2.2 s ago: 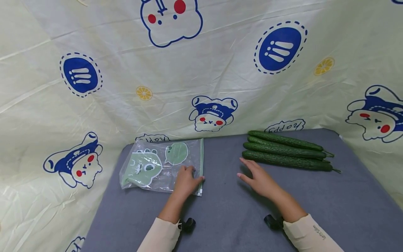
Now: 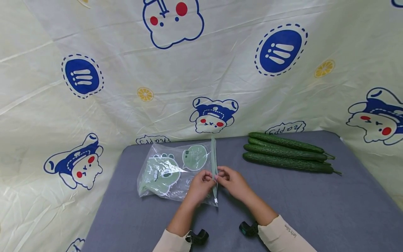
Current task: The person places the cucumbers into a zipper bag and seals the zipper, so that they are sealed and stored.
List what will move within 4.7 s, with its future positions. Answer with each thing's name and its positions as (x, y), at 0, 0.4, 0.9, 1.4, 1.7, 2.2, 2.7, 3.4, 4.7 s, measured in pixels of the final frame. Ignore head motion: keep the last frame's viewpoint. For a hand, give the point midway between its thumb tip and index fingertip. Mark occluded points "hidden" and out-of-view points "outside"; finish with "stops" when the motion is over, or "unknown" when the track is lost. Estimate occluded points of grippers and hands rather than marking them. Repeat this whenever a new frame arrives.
left hand: (222, 178) (218, 175) (209, 170) (197, 168) (199, 167) (207, 166) (203, 165) (202, 161) (200, 164)
right hand: (222, 171) (226, 172) (233, 173) (237, 173) (231, 170) (226, 167) (232, 175) (230, 174) (275, 160)

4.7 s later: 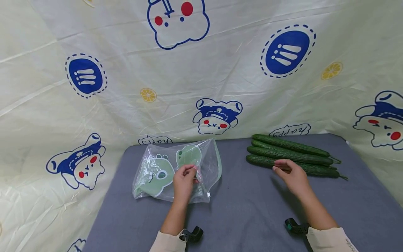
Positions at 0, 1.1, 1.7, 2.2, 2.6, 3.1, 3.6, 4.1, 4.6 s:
long green cucumber: (290, 155) (290, 155) (290, 155) (289, 155) (290, 156) (290, 155) (283, 157) (271, 163) (259, 168)
right hand: (280, 163) (305, 153) (308, 151) (309, 155) (309, 156) (310, 156) (305, 159) (295, 163) (282, 166)

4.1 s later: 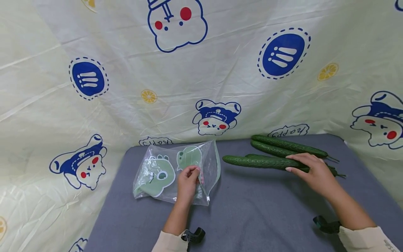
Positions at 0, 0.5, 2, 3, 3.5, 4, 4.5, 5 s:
clear zipper bag with green cartoon print: (176, 172) (178, 173) (181, 176) (183, 178) (185, 179) stops
long green cucumber: (269, 162) (258, 167) (224, 173) (218, 173) stops
left hand: (206, 167) (210, 168) (219, 171) (221, 172) stops
right hand: (292, 162) (280, 165) (246, 170) (231, 171) (232, 172) (239, 175) (238, 173) (229, 172)

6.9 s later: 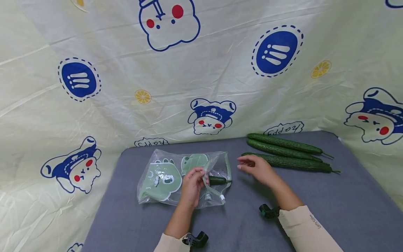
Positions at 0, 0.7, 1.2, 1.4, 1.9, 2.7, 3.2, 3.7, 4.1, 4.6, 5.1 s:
long green cucumber: (286, 162) (286, 162) (286, 162) (286, 162) (287, 162) (287, 164) (287, 165) (286, 170) (282, 171) (278, 174) (269, 175)
right hand: (244, 162) (266, 158) (282, 156) (289, 157) (303, 158) (305, 164) (305, 166) (303, 170) (302, 173) (298, 174) (288, 174)

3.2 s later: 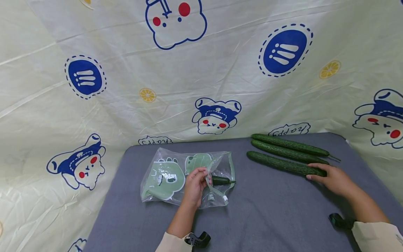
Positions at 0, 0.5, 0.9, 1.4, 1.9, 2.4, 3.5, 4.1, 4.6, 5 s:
long green cucumber: (292, 167) (291, 172) (287, 173) (283, 176) (274, 177) (261, 178) (235, 174) (221, 173) (217, 173) (217, 171)
right hand: (311, 169) (309, 173) (307, 175) (303, 176) (293, 176) (281, 176) (257, 173) (244, 172) (234, 170) (235, 170)

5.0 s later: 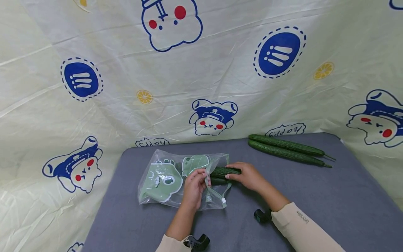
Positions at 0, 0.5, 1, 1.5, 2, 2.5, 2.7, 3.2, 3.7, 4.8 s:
right hand: (232, 170) (236, 173) (238, 176) (229, 173) (221, 170) (225, 172) (223, 170) (221, 169) (222, 171) (238, 162)

